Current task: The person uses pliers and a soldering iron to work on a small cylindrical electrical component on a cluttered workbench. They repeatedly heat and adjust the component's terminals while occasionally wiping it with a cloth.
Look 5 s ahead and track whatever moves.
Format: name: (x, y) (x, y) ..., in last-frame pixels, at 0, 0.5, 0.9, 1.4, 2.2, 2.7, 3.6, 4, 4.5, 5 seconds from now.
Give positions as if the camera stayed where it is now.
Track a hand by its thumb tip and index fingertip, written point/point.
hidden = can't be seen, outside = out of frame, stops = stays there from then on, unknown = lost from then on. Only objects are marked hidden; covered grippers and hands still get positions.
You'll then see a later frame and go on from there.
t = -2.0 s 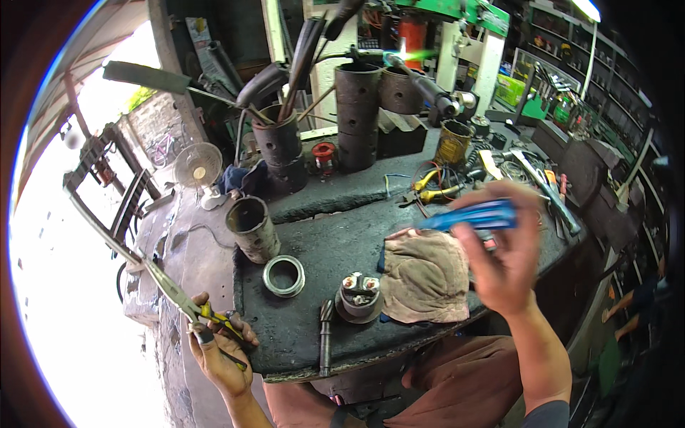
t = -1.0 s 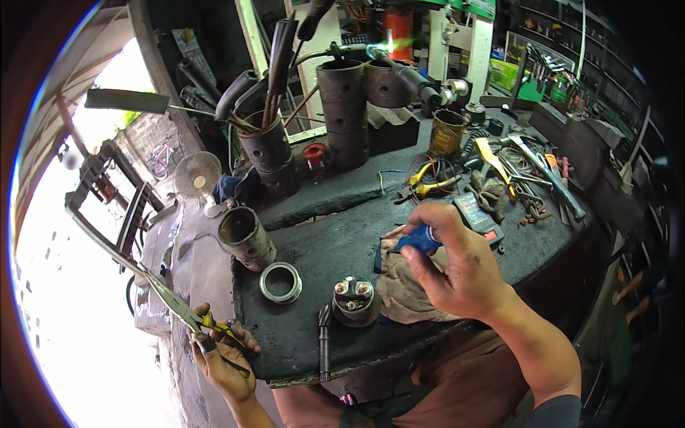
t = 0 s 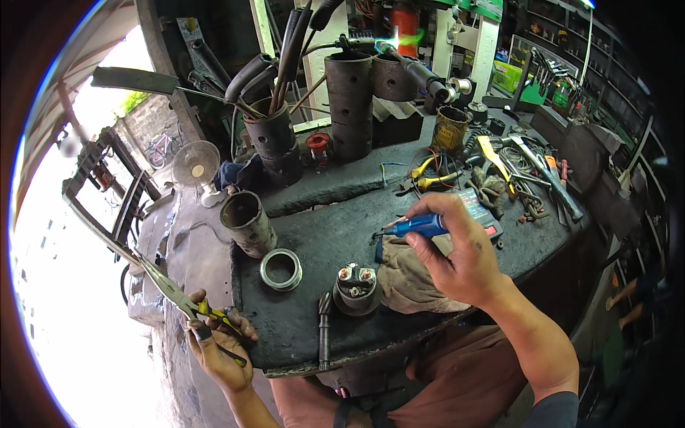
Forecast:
blue-handled screwdriver: (412, 226) (411, 227) (419, 226) (396, 237) (392, 235) (397, 214) (397, 224) (402, 209) (409, 214) (405, 232)
right hand: (415, 237)/(421, 205) (411, 239)/(416, 211) (420, 235)/(430, 201) (406, 252)/(406, 232) (408, 258)/(401, 232) (414, 250)/(412, 212) (414, 256)/(408, 224) (414, 244)/(411, 210) (424, 242)/(416, 212) (423, 247)/(412, 221)

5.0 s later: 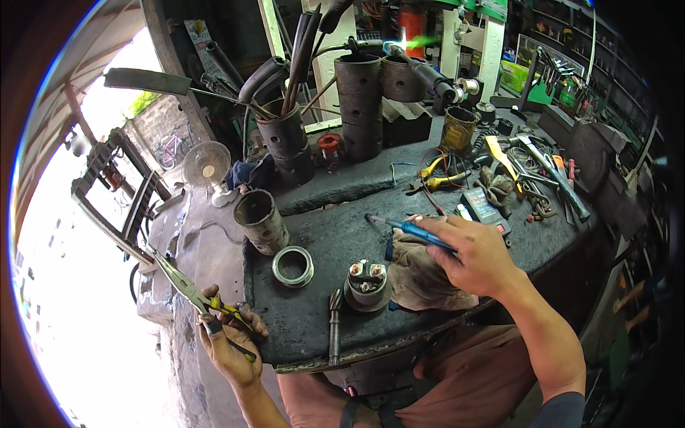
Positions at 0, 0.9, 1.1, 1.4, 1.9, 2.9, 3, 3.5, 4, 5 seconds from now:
blue-handled screwdriver: (414, 230) (419, 218) (421, 213) (404, 234) (402, 219) (403, 225) (404, 226) (398, 218) (402, 225) (395, 225)
right hand: (432, 245)/(422, 219) (432, 242)/(424, 215) (437, 237)/(431, 210) (419, 245)/(412, 218) (419, 246)/(410, 217) (416, 242)/(409, 218) (417, 241)/(411, 218) (410, 240)/(405, 215) (412, 236)/(407, 214) (408, 242)/(403, 217)

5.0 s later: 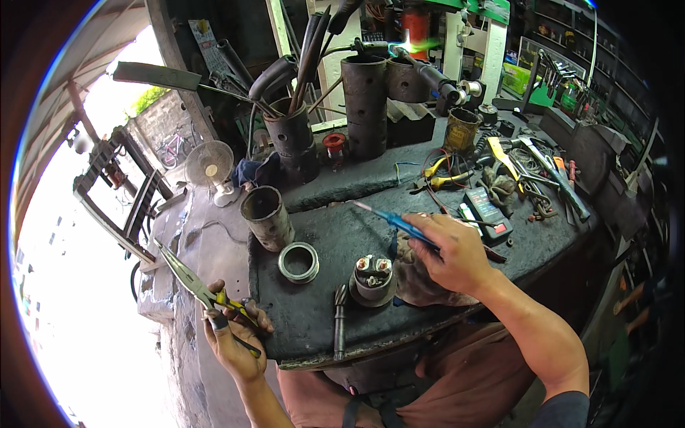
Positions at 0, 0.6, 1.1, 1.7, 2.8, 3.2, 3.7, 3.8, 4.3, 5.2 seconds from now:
blue-handled screwdriver: (399, 223) (397, 226) (403, 216) (384, 220) (375, 215) (382, 215) (402, 196) (403, 193) (400, 219) (428, 216)
right hand: (412, 240)/(407, 215) (413, 244)/(407, 217) (419, 242)/(413, 210) (399, 239)/(393, 213) (390, 235)/(383, 210) (396, 230)/(390, 205) (413, 224)/(411, 194) (411, 228)/(409, 197) (410, 239)/(417, 211) (424, 219)/(441, 199)

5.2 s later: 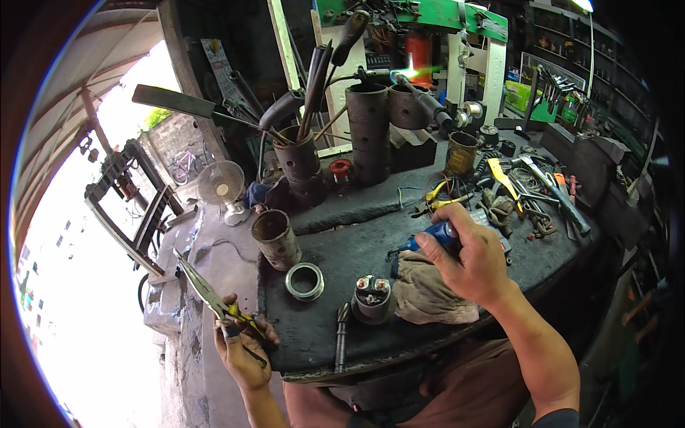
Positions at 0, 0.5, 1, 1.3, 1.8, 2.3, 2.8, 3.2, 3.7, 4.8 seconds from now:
yellow-handled long-nose pliers: (224, 310) (225, 312) (228, 310) (234, 311) (238, 316) (231, 305) (223, 299) (221, 295) (233, 308) (310, 370)
blue-handled screwdriver: (425, 239) (399, 245) (408, 216) (397, 253) (401, 262) stops
large soldering iron with dark handle: (342, 78) (342, 78) (342, 78) (342, 78) (342, 78) (342, 78) (342, 78) (342, 78) (342, 78) (462, 132)
left hand: (221, 321)/(231, 296) (220, 320)/(231, 296) (225, 321)/(234, 297) (233, 321)/(242, 299) (247, 318)/(249, 301) (250, 324)/(251, 306) (248, 327)/(252, 308) (249, 327)/(250, 308) (247, 324)/(249, 303) (315, 389)/(311, 366)
right hand: (421, 241)/(436, 223) (421, 275)/(412, 260) (424, 256)/(420, 225) (419, 271)/(417, 250) (342, 111)/(339, 105) (305, 102)/(311, 91) (303, 104)/(311, 97) (303, 106)/(312, 97) (343, 117)/(338, 97) (486, 184)/(490, 188)

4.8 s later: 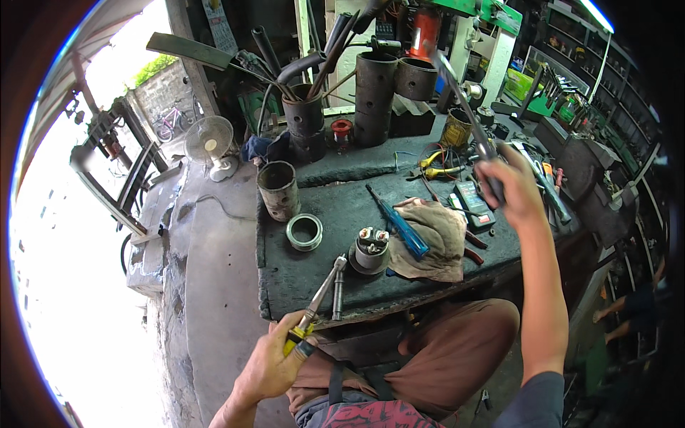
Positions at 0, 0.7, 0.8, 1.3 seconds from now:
yellow-handled long-nose pliers: (306, 319) (360, 321) (360, 322) (379, 322)
large soldering iron with dark handle: (467, 110) (471, 267) (466, 264) (465, 254)
left hand: (312, 337)/(307, 316) (367, 346)/(352, 314) (368, 347)/(353, 316) (389, 347)/(371, 318)
right hand: (482, 159)/(484, 163) (527, 295)/(531, 251) (527, 292)/(528, 246) (540, 278)/(532, 229)

